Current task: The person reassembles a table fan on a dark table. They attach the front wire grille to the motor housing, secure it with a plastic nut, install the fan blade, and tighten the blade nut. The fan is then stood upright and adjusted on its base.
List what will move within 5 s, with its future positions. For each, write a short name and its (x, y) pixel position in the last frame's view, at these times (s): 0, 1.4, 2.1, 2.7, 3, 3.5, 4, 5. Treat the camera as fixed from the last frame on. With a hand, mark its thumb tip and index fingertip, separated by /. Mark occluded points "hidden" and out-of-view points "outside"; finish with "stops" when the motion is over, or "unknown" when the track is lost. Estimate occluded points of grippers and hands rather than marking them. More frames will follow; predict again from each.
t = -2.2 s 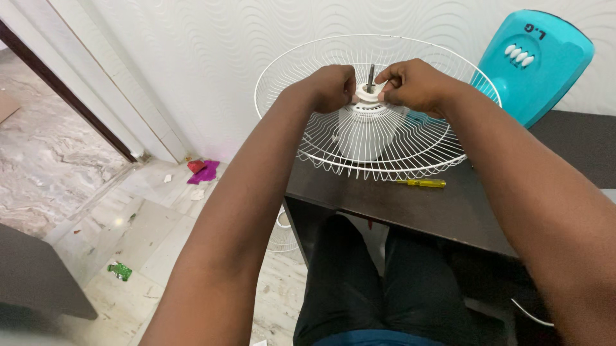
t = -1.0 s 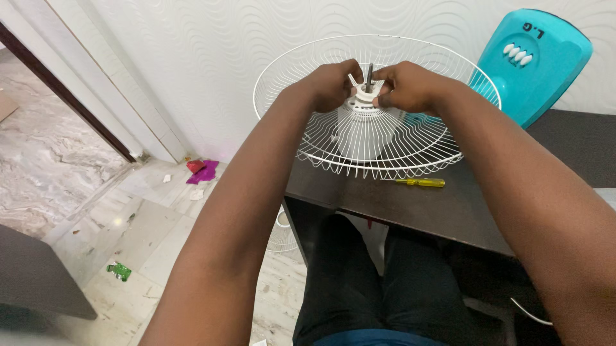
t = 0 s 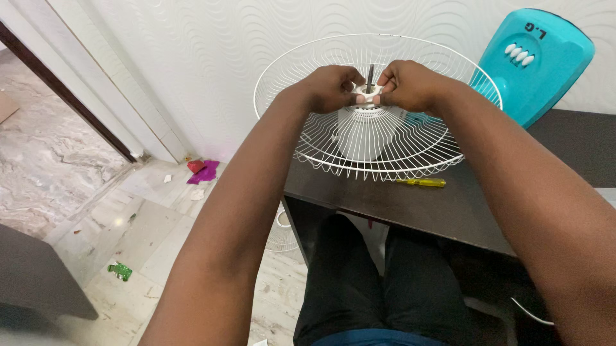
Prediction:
left hand: (362, 103)/(361, 81) (353, 100)/(353, 83) (353, 104)/(353, 73) (358, 104)/(355, 72) (349, 95)/(354, 72) (356, 103)/(359, 79) (353, 102)/(356, 75) (358, 107)/(353, 95)
right hand: (374, 104)/(382, 90) (380, 93)/(378, 72) (381, 112)/(380, 80) (392, 111)/(389, 94) (388, 113)/(377, 78) (383, 96)/(381, 87) (383, 109)/(384, 82) (386, 115)/(371, 82)

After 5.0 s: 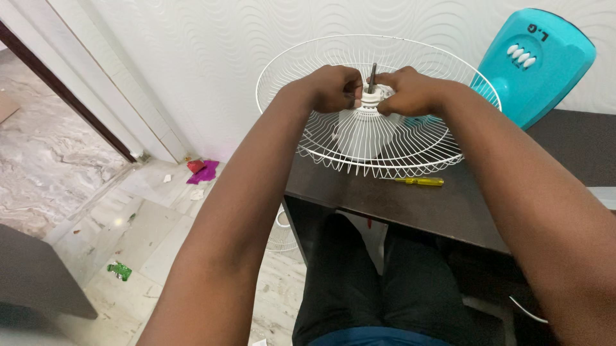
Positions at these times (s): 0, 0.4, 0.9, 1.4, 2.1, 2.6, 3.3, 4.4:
left hand: (357, 107)/(352, 96) (357, 109)/(355, 85) (351, 102)/(360, 83) (360, 108)/(359, 82) (358, 107)/(354, 87) (351, 104)/(356, 86) (359, 102)/(357, 83) (359, 106)/(362, 83)
right hand: (385, 115)/(370, 82) (385, 118)/(385, 95) (384, 120)/(379, 78) (387, 119)/(386, 96) (386, 120)/(382, 78) (392, 120)/(390, 100) (390, 122)/(384, 78) (389, 121)/(383, 78)

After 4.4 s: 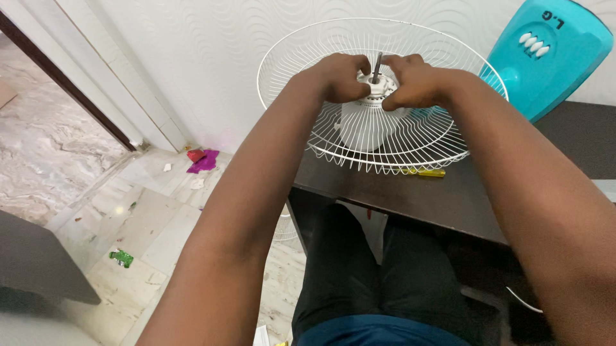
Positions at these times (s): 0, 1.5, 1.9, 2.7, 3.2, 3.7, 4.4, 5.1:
left hand: (361, 95)/(364, 71) (379, 100)/(357, 72) (354, 89)/(364, 71) (376, 97)/(360, 76) (355, 88)/(364, 74) (386, 95)/(361, 73) (366, 97)/(367, 74) (361, 91)/(358, 73)
right hand: (391, 111)/(386, 66) (390, 113)/(385, 70) (395, 112)/(388, 92) (390, 114)/(386, 74) (397, 114)/(387, 89) (394, 114)/(387, 68) (394, 118)/(391, 85) (395, 116)/(386, 81)

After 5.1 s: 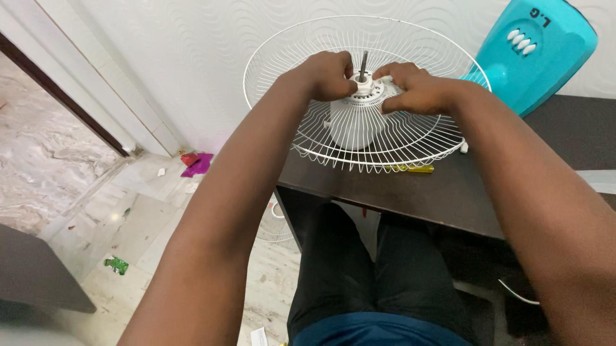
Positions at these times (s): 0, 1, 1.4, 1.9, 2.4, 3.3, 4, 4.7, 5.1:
left hand: (349, 90)/(346, 72) (358, 93)/(356, 70) (340, 76)/(347, 74) (373, 96)/(352, 70) (359, 97)/(362, 75) (354, 89)/(357, 68) (379, 102)/(364, 73) (353, 94)/(366, 73) (343, 86)/(366, 73)
right hand: (383, 114)/(373, 79) (385, 114)/(380, 75) (384, 117)/(368, 93) (384, 120)/(373, 70) (385, 119)/(380, 80) (384, 117)/(377, 69) (389, 120)/(381, 68) (387, 116)/(382, 84) (387, 116)/(380, 88)

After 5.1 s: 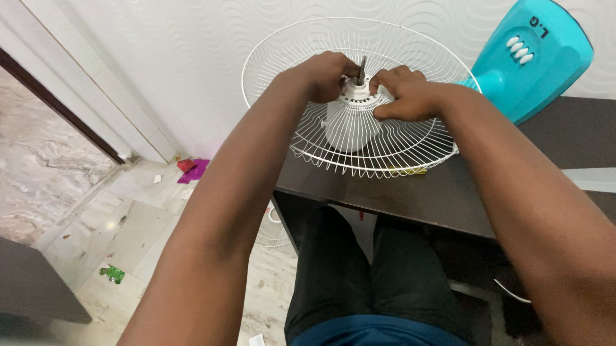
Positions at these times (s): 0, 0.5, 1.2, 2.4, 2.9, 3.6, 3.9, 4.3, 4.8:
translucent plastic fan blade: (599, 180) (599, 180) (599, 180) (599, 180) outside outside outside outside (443, 28)
white wire fan grille: (362, 95) (361, 91) (350, 94) stops
left hand: (336, 91)/(358, 78) (333, 87)/(352, 74) (407, 16)/outside (564, 164)/(572, 140) (581, 202)/(559, 166) outside/(584, 150) outside/(590, 143) (560, 42)/(520, 60) (369, 29)/(352, 52)
right hand: (379, 119)/(372, 92) (377, 115)/(369, 91) (461, 51)/(467, 55) (613, 127)/outside outside outside outside outside (467, 73)/(468, 21)

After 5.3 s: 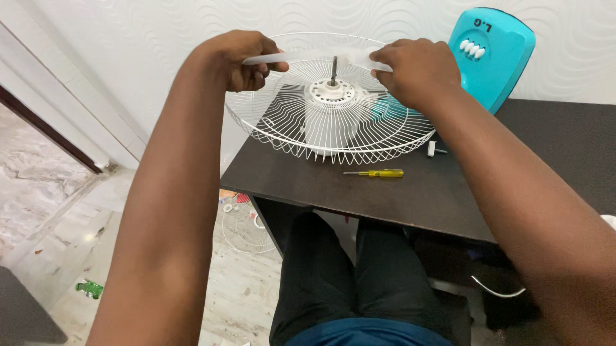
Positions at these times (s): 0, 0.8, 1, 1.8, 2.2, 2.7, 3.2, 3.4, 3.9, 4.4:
translucent plastic fan blade: (342, 58) (332, 49) (329, 51) (330, 51) (327, 58) (329, 64) (330, 72) stops
left hand: (273, 49)/(280, 64) (230, 6)/(237, 26) (218, 16)/(230, 34) (267, 40)/(265, 54) (269, 40)/(265, 58) (274, 50)/(266, 64) (262, 43)/(244, 55) (261, 44)/(250, 58) (282, 66)/(272, 78) (278, 57)/(249, 53)
right hand: (377, 73)/(376, 58) (382, 86)/(360, 60) (379, 86)/(357, 58) (385, 64)/(367, 40) (367, 87)/(352, 51) (380, 74)/(351, 52) (351, 90)/(361, 70) (368, 80)/(369, 62) (359, 91)/(377, 57) (390, 74)/(385, 52)

